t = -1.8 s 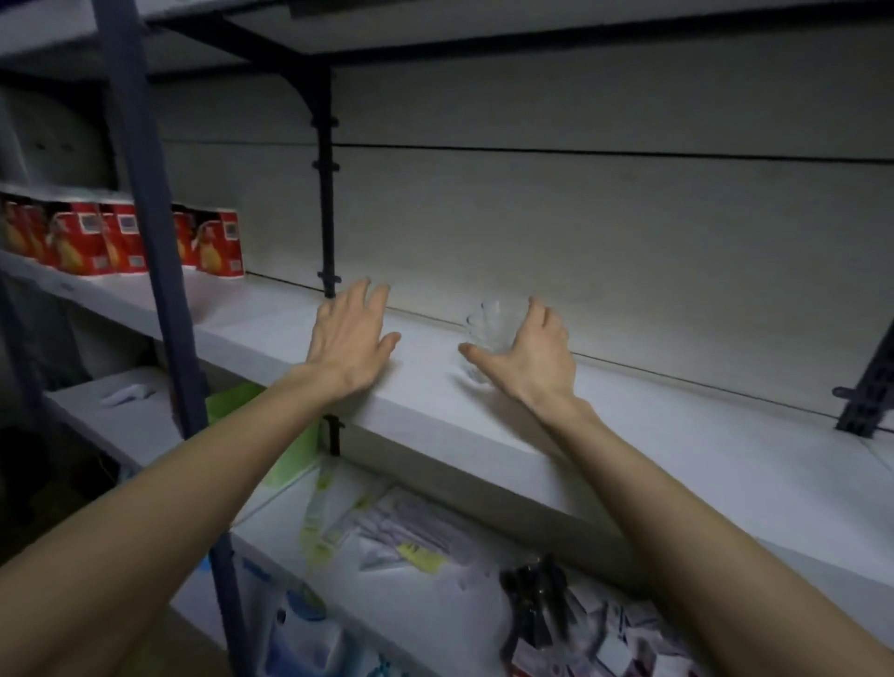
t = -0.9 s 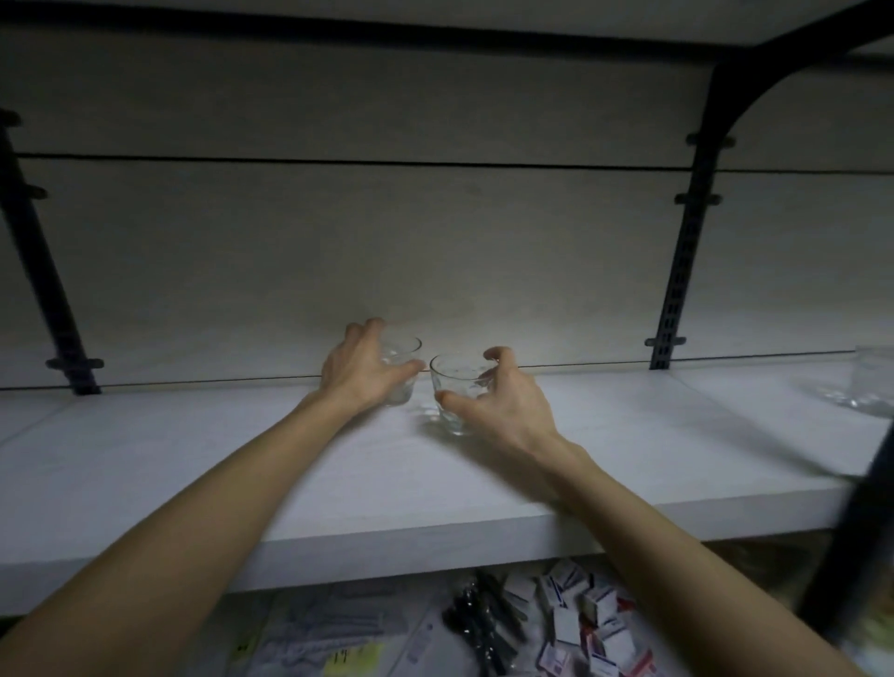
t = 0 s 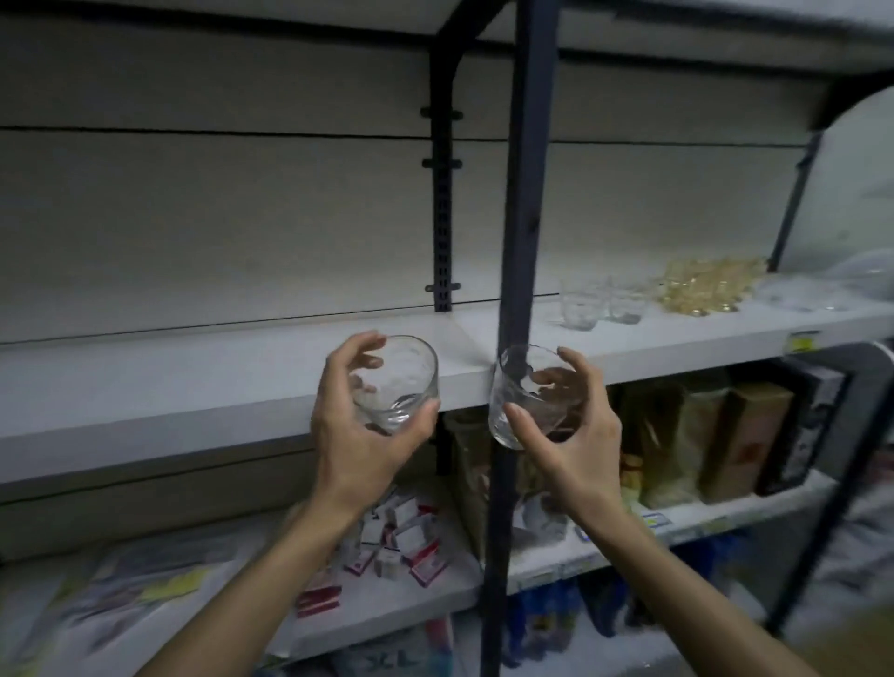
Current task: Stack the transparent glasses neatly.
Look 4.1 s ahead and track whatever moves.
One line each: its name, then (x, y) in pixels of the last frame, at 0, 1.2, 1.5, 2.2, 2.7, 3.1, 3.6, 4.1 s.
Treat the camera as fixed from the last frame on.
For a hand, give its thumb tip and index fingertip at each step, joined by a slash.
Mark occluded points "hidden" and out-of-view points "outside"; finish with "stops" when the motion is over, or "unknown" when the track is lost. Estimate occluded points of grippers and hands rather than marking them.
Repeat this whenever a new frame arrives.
clear glass tumbler: (394, 384) (608, 306) (605, 301) (598, 305) (598, 305) (598, 305) (595, 305) (604, 303)
clear glass tumbler: (531, 398) (650, 306) (638, 300) (638, 302) (638, 302) (638, 302) (623, 304) (628, 306)
clear glass tumbler: (581, 306) (581, 306) (581, 306) (578, 288) (592, 245) (596, 283) stops
clear glass tumbler: (627, 300) (627, 300) (627, 300) (599, 287) (646, 244) (635, 283) (618, 284) (633, 286)
left hand: (430, 403)/(376, 339) (628, 304)/(582, 266) (629, 289)/(571, 262) (598, 284)/(563, 283) (621, 220)/(558, 223) (627, 269)/(561, 262) (623, 296)/(560, 265) (705, 243)/(674, 226)
right hand: (510, 406)/(555, 351) (641, 299)/(660, 272) (639, 285)/(648, 264) (598, 279)/(602, 276) (657, 224)/(648, 218) (636, 268)/(628, 255) (619, 297)/(608, 258) (739, 218)/(729, 204)

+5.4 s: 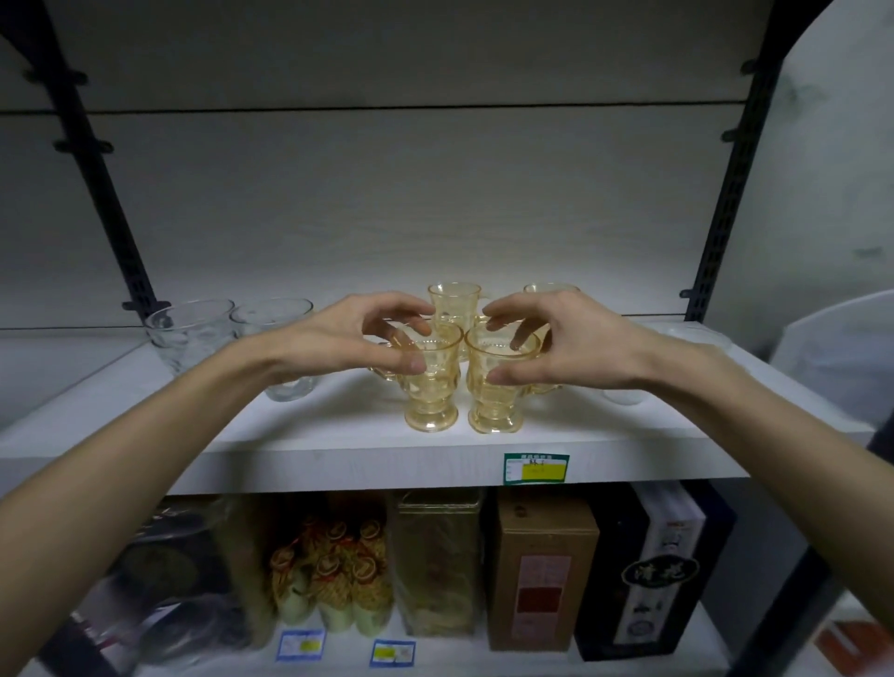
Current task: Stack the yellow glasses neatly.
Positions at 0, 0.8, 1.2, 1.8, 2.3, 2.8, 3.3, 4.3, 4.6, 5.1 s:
yellow glass mug: (454, 310) (436, 314) (422, 321) (425, 328) stops
yellow glass mug: (549, 314) (532, 319) (510, 319) (506, 324) (492, 330) stops
left hand: (423, 365)/(433, 314) (463, 300)/(453, 270) (444, 293)/(417, 300) (450, 299)/(442, 302) (445, 310)/(440, 295) (442, 348)/(441, 347) (438, 347)/(437, 351) (411, 340)/(386, 338) (435, 375)/(398, 358) (727, 414)/(688, 346)
right hand: (486, 376)/(480, 308) (517, 312)/(517, 276) (485, 289)/(509, 297) (487, 294)/(509, 295) (482, 295)/(518, 343) (484, 342)/(473, 343) (480, 359)/(478, 343) (512, 322)/(525, 333) (507, 338)/(509, 347) (708, 366)/(738, 334)

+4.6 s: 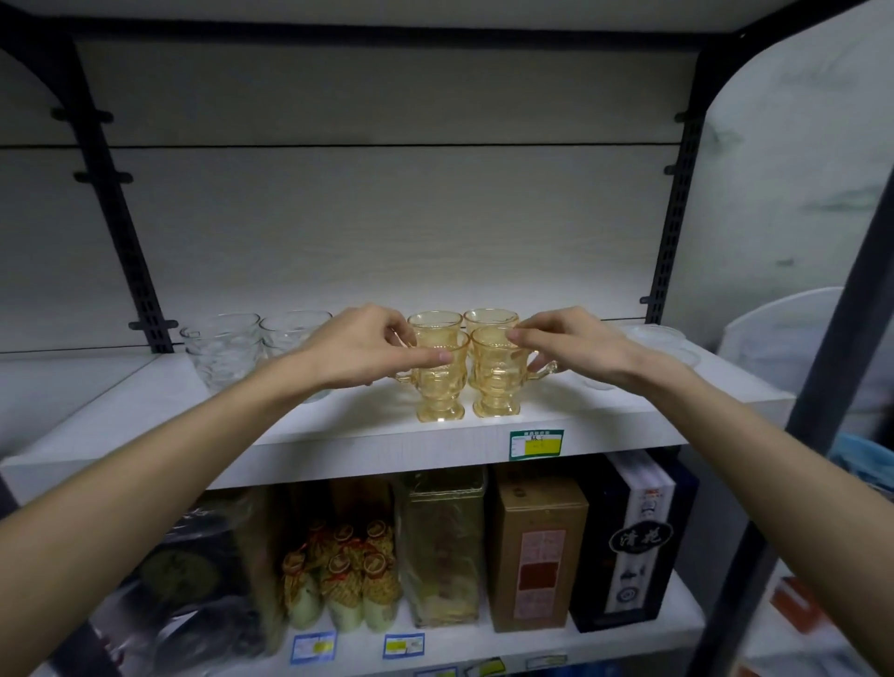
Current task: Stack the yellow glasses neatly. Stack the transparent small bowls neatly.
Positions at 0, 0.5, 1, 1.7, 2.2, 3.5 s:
small ribbed glass bowl: (596, 374) (596, 374) (572, 363) (569, 321) (569, 337) (582, 360)
small ribbed glass bowl: (670, 362) (670, 362) (660, 362) (661, 305) (645, 334) (675, 359)
small ribbed glass bowl: (597, 342) (597, 342) (597, 342) (597, 342) (597, 342) (622, 381)
small ribbed glass bowl: (655, 339) (655, 339) (655, 339) (655, 339) (655, 339) (688, 378)
left hand: (459, 358)/(416, 352) (682, 379)/(650, 331) (638, 372)/(600, 330) (630, 320)/(581, 291) (632, 343)/(583, 314) (663, 379)/(585, 323)
right hand: (507, 332)/(507, 341) (666, 350)/(687, 325) (663, 365)/(678, 329) (658, 303)/(682, 277) (645, 346)/(664, 308) (684, 383)/(706, 328)

